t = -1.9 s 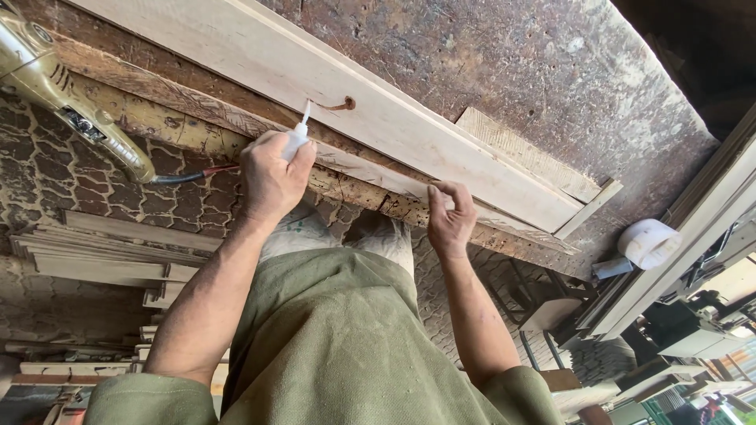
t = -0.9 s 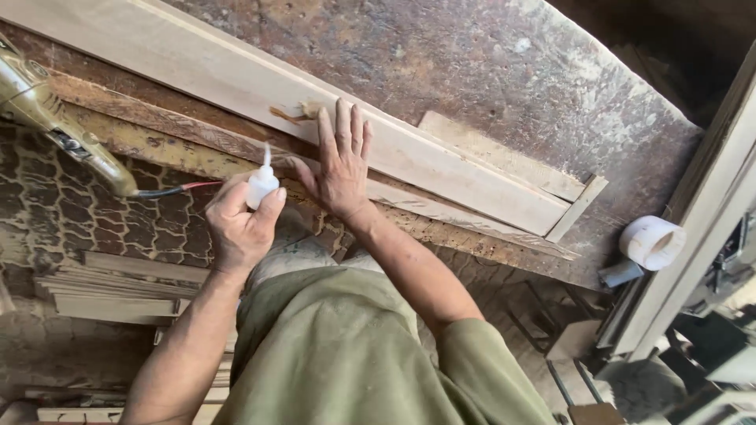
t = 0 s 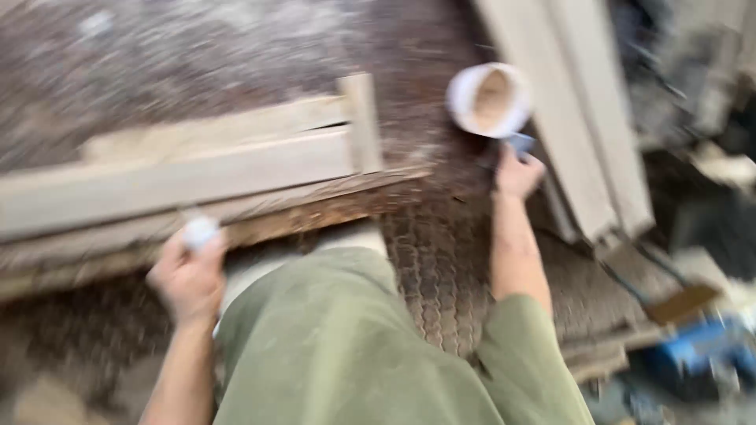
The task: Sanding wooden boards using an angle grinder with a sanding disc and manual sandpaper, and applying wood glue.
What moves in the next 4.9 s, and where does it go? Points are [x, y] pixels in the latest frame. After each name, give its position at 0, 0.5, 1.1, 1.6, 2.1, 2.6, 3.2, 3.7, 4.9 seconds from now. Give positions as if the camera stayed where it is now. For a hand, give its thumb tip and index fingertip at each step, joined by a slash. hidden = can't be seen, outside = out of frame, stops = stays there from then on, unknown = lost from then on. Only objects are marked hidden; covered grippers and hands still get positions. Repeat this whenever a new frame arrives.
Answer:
small white glue bottle: [200, 231] [151, 271] outside outside outside outside outside outside [65, 281]
folded blue sandpaper: [517, 145] [373, 191] outside outside [37, 235] [131, 198] [129, 198] [131, 197] [225, 229]
left hand: [220, 238]/[202, 230] [174, 269]/[158, 264] outside outside outside outside outside/[4, 275] outside [74, 293]/[72, 266]
right hand: [509, 143]/[523, 155] [370, 196]/[365, 182] [2, 243]/outside [15, 251]/outside [51, 243]/[25, 231] [145, 221]/[115, 199] [140, 220]/[110, 199] [140, 222]/[111, 199] [234, 246]/[220, 227]

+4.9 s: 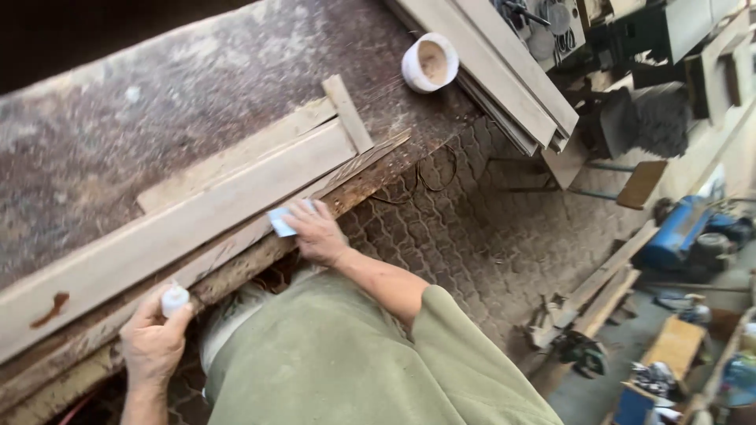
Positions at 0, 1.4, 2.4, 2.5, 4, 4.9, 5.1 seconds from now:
small white glue bottle: [175, 300] [394, 52] stops
folded blue sandpaper: [287, 218] [450, 102] stops
angle grinder with sanding disc: outside outside outside outside [106, 347] [295, 218] [340, 189]
left hand: [185, 308]/[175, 287] [294, 212]/[265, 207] unknown
right hand: [300, 229]/[283, 217] [359, 202]/[345, 184] [121, 280]/[87, 255] [128, 296]/[98, 265] [60, 386]/[71, 359] [286, 224]/[288, 214] [330, 191]/[329, 183]

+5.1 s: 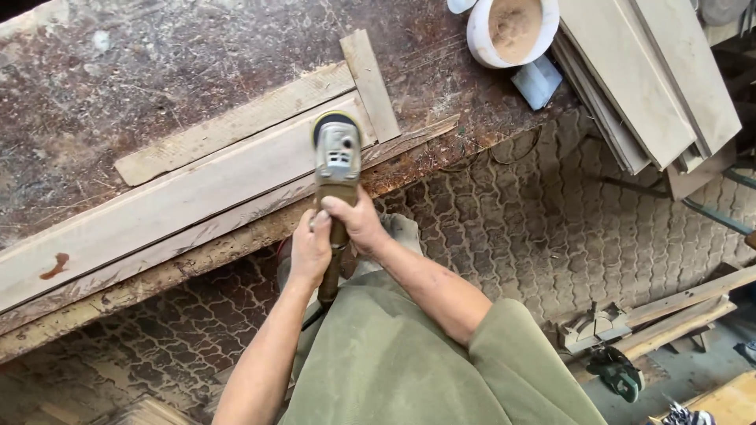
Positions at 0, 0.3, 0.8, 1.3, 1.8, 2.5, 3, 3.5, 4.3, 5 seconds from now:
angle grinder with sanding disc: [337, 195] [331, 187] [250, 208] outside outside outside [39, 328] outside [108, 310] [165, 306]
left hand: [328, 214]/[326, 211] [311, 212]/[326, 219] [293, 216]/[298, 225] outside/[24, 341] outside/[30, 346] [67, 338]/[102, 320] [165, 293]/[186, 293] outside [162, 295]/[185, 285] [255, 256]/[265, 254]
right hand: [317, 202]/[325, 184] [300, 207]/[310, 185] [290, 204]/[290, 194] outside outside [61, 330]/[83, 300] [176, 274]/[186, 260] outside [146, 289]/[167, 261] [252, 246]/[249, 242]

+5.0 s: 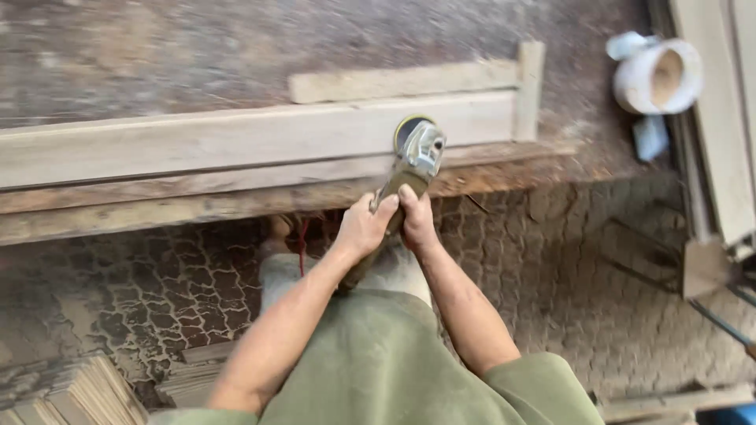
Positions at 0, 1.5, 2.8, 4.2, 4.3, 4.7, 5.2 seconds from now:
angle grinder with sanding disc: [399, 191] [463, 194] [347, 191] [389, 105] [382, 109] [350, 108] [392, 104]
left hand: [399, 201]/[384, 211] [466, 211]/[445, 219] [387, 192]/[333, 198] [425, 110]/[383, 114] [418, 115]/[373, 116] [386, 112]/[341, 118] [428, 108]/[385, 114]
right hand: [400, 191]/[392, 188] [458, 193]/[447, 186] [452, 112]/[456, 66] [476, 130]/[485, 87] [476, 130]/[483, 89] [481, 130]/[482, 94] [500, 96]/[502, 76]

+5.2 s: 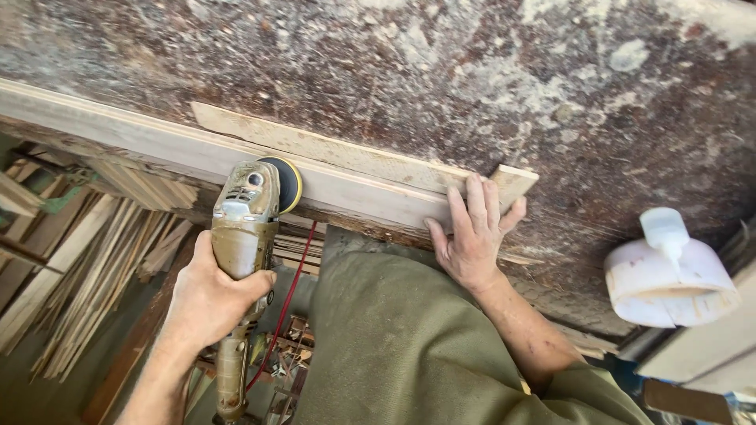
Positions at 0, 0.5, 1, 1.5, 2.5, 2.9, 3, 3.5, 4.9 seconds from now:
angle grinder with sanding disc: [242, 250] [332, 290] [257, 301] [255, 283] [379, 273] [375, 286] [375, 278] [374, 286] [359, 316]
left hand: [267, 280]/[239, 250] [338, 331]/[313, 288] [276, 324]/[248, 301] [261, 308]/[237, 283] [376, 297]/[366, 268] [373, 311]/[366, 283] [372, 302]/[361, 282] [367, 308]/[368, 288] [350, 343]/[346, 315]
right hand: [431, 217]/[450, 192] [482, 262]/[499, 238] [416, 239]/[458, 212] [442, 303]/[454, 298] [535, 279]/[559, 268] [535, 282]/[555, 266] [534, 281]/[553, 265] [530, 278]/[551, 261] [541, 285]/[565, 282]

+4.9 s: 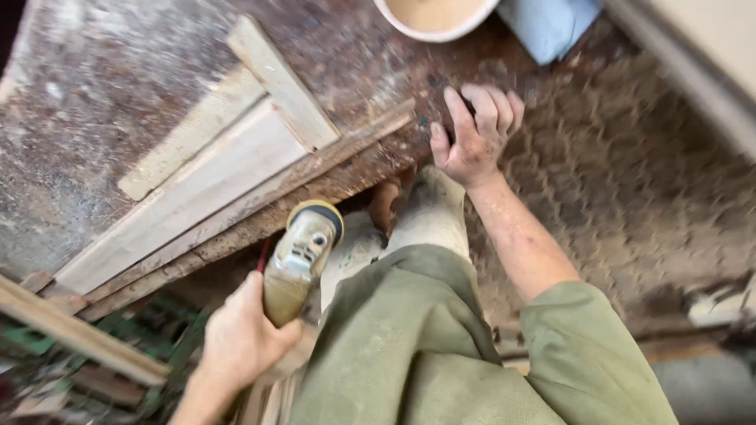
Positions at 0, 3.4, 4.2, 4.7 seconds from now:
right hand: [430, 118]/[442, 88] [314, 264]/[328, 250] outside outside

